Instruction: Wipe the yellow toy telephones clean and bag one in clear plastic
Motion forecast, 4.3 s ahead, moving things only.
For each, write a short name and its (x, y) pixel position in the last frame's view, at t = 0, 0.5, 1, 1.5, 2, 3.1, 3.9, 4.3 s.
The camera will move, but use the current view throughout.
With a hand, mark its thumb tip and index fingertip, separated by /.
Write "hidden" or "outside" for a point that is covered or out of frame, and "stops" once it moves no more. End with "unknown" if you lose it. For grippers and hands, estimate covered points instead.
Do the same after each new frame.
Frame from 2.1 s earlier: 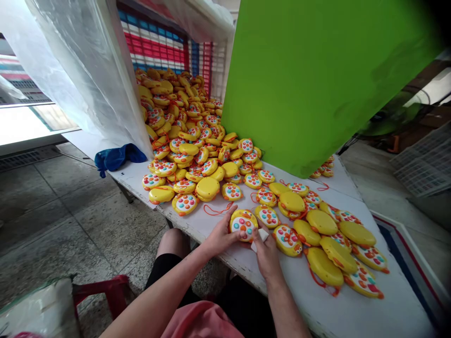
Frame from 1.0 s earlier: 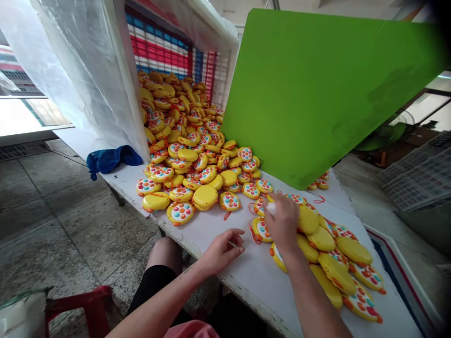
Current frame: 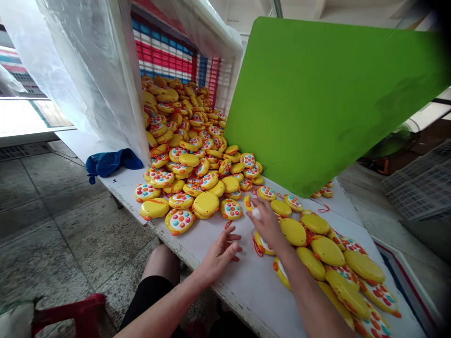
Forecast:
white sponge: (256, 213) (259, 264) (259, 265) (255, 268) (242, 230) hidden (266, 247) hidden
yellow toy telephone: (251, 204) (238, 247) (241, 251) (246, 246) (227, 252) hidden (242, 255) (237, 254)
left hand: (238, 243)/(237, 228) (237, 244)/(236, 229) (247, 270)/(240, 233) (239, 257)/(240, 230) (218, 227)/(234, 230) (219, 231)/(239, 230) (243, 267)/(241, 239) (242, 263)/(240, 239)
right hand: (250, 212)/(248, 197) (251, 254)/(254, 237) (249, 257)/(253, 238) (245, 261)/(253, 242) (237, 224)/(235, 217) (216, 213)/(217, 222) (263, 243)/(260, 237) (240, 247)/(236, 230)

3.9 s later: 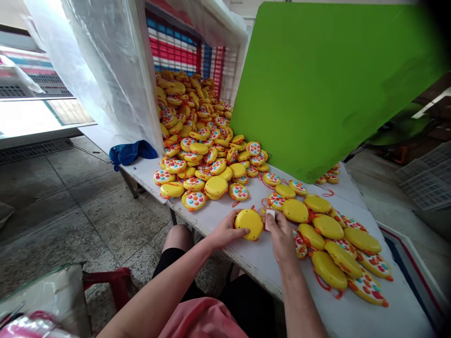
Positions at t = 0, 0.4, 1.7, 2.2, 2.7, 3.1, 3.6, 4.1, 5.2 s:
white sponge: (270, 218) hidden (254, 218) (261, 217) (317, 190) (274, 175) (277, 174) (267, 174) (274, 239)
yellow toy telephone: (249, 224) (245, 226) (247, 226) (249, 227) (312, 202) stops
yellow toy telephone: (271, 179) (271, 179) (271, 179) (271, 179) (271, 179) (268, 178) (270, 177) (264, 177) (252, 237)
left hand: (250, 231)/(248, 213) (249, 231)/(247, 213) (251, 232)/(247, 213) (252, 231)/(249, 213) (249, 232)/(252, 218) (250, 230)/(253, 220) (251, 230)/(253, 222) (252, 229)/(253, 222) (257, 247)/(247, 224)
right hand: (268, 214)/(265, 211) (247, 218)/(244, 206) (257, 206)/(251, 205) (250, 215)/(251, 207) (312, 190)/(316, 186) (267, 178)/(278, 175) (272, 178)/(278, 175) (260, 178)/(268, 174) (273, 240)/(266, 236)

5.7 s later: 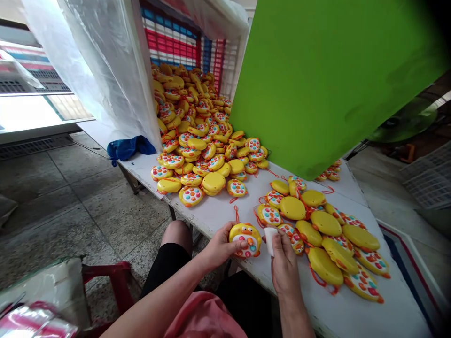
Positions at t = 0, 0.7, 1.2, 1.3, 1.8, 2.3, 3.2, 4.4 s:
white sponge: (271, 239) (262, 239) (251, 230) (251, 230) (255, 230) (237, 234) (290, 218) (268, 235)
yellow toy telephone: (245, 240) (245, 241) (246, 241) (246, 240) (246, 240) (240, 240) (269, 222) (316, 211)
yellow toy telephone: (237, 188) (237, 188) (237, 188) (237, 188) (237, 188) (237, 188) (237, 188) (250, 221)
left hand: (250, 244)/(245, 229) (251, 249)/(249, 232) (253, 247)/(250, 232) (253, 246)/(249, 232) (254, 245)/(249, 231) (252, 253)/(248, 236) (255, 230)/(250, 210) (250, 235)/(246, 208)
right hand: (274, 234)/(269, 229) (264, 234)/(258, 227) (249, 224)/(246, 220) (248, 222)/(246, 220) (255, 218)/(251, 216) (242, 230)/(238, 220) (280, 214)/(286, 206) (262, 225)/(267, 211)

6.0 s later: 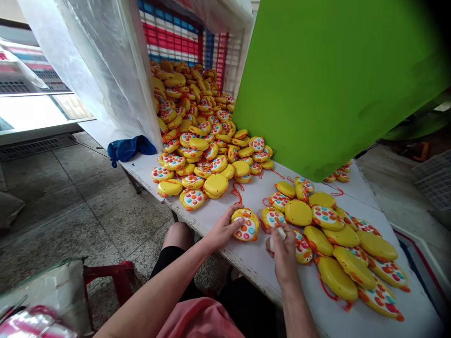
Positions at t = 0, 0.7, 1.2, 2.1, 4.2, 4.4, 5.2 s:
white sponge: (278, 236) (262, 227) (251, 231) hidden (267, 236) stops
yellow toy telephone: (245, 224) (244, 226) (245, 232) (277, 216) (321, 194) stops
yellow toy telephone: (216, 185) (216, 185) (216, 185) (216, 185) (248, 230) (250, 229) (302, 200)
left hand: (245, 219)/(245, 208) (244, 217)/(244, 211) (243, 217)/(247, 216) (244, 209)/(242, 197) (250, 228)/(250, 212) (257, 247)/(247, 205) (235, 181)/(238, 167)
right hand: (273, 228)/(276, 221) (255, 221)/(255, 221) (252, 229)/(248, 221) (288, 211)/(289, 198) (256, 233)/(259, 219) (260, 230)/(261, 218) (259, 227)/(256, 224)

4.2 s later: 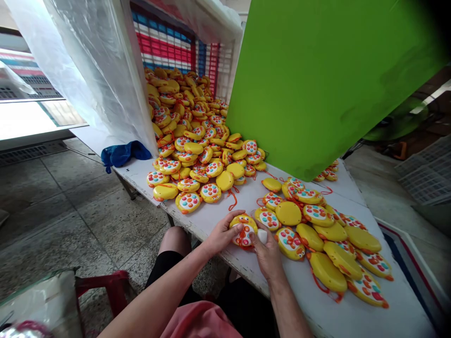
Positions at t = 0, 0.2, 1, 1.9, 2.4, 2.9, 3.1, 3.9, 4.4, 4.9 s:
white sponge: (262, 236) (263, 235) (262, 232) (259, 234) (261, 235) (260, 235) (263, 232) (257, 227) (241, 219) (248, 218)
yellow toy telephone: (243, 230) (245, 229) (294, 199) stops
yellow toy telephone: (225, 180) (225, 180) (226, 177) (242, 227) (244, 228) (243, 229) (243, 228) (239, 227) stops
left hand: (245, 227)/(245, 212) (252, 245)/(242, 206) (230, 183)/(233, 169) (250, 244)/(243, 209) (247, 241)/(243, 207) (251, 248)/(243, 208) (250, 244)/(241, 207) (238, 219)/(240, 213) (245, 227)/(243, 217) (243, 228)/(242, 216)
right hand: (251, 232)/(254, 220) (255, 230)/(256, 219) (254, 227)/(251, 224) (255, 229)/(255, 215) (249, 232)/(254, 215) (253, 230)/(253, 219) (253, 229)/(257, 226) (248, 225)/(250, 224) (241, 219)/(241, 206) (241, 210)/(237, 201)

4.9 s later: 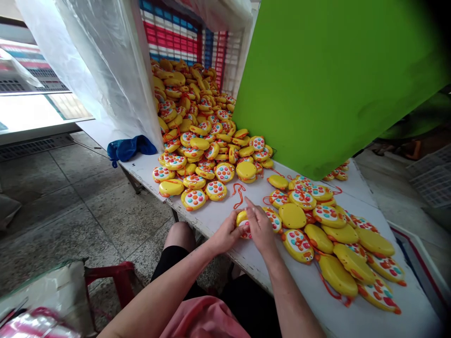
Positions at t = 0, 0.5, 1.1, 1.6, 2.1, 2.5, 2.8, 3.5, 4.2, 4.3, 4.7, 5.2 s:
white sponge: (255, 217) (261, 216) (309, 213) (261, 222) (266, 230) (258, 229) (270, 228) (265, 228) (263, 228) stops
yellow toy telephone: (245, 223) (248, 225) (292, 216) (301, 232) stops
yellow toy telephone: (216, 191) (216, 191) (216, 188) (249, 219) (248, 231) (244, 213) (248, 224) (248, 224) (247, 225) (245, 224) (248, 223) (249, 225)
left hand: (250, 226)/(249, 214) (250, 224)/(250, 213) (227, 197)/(231, 188) (251, 233)/(257, 218) (245, 218)/(244, 210) (241, 216)/(236, 201) (249, 225)/(246, 211) (253, 237)/(244, 205) (244, 218)/(244, 209) (243, 217)/(243, 209) (242, 214)/(244, 207) (242, 219)/(244, 207)
right hand: (249, 209)/(244, 199) (266, 203)/(253, 201) (294, 207)/(298, 201) (257, 219)/(259, 208) (259, 226)/(258, 214) (251, 226)/(252, 218) (260, 224)/(261, 219) (259, 225)/(258, 212) (256, 226)/(255, 214) (255, 226)/(254, 214) (244, 233)/(255, 211) (251, 226)/(253, 216)

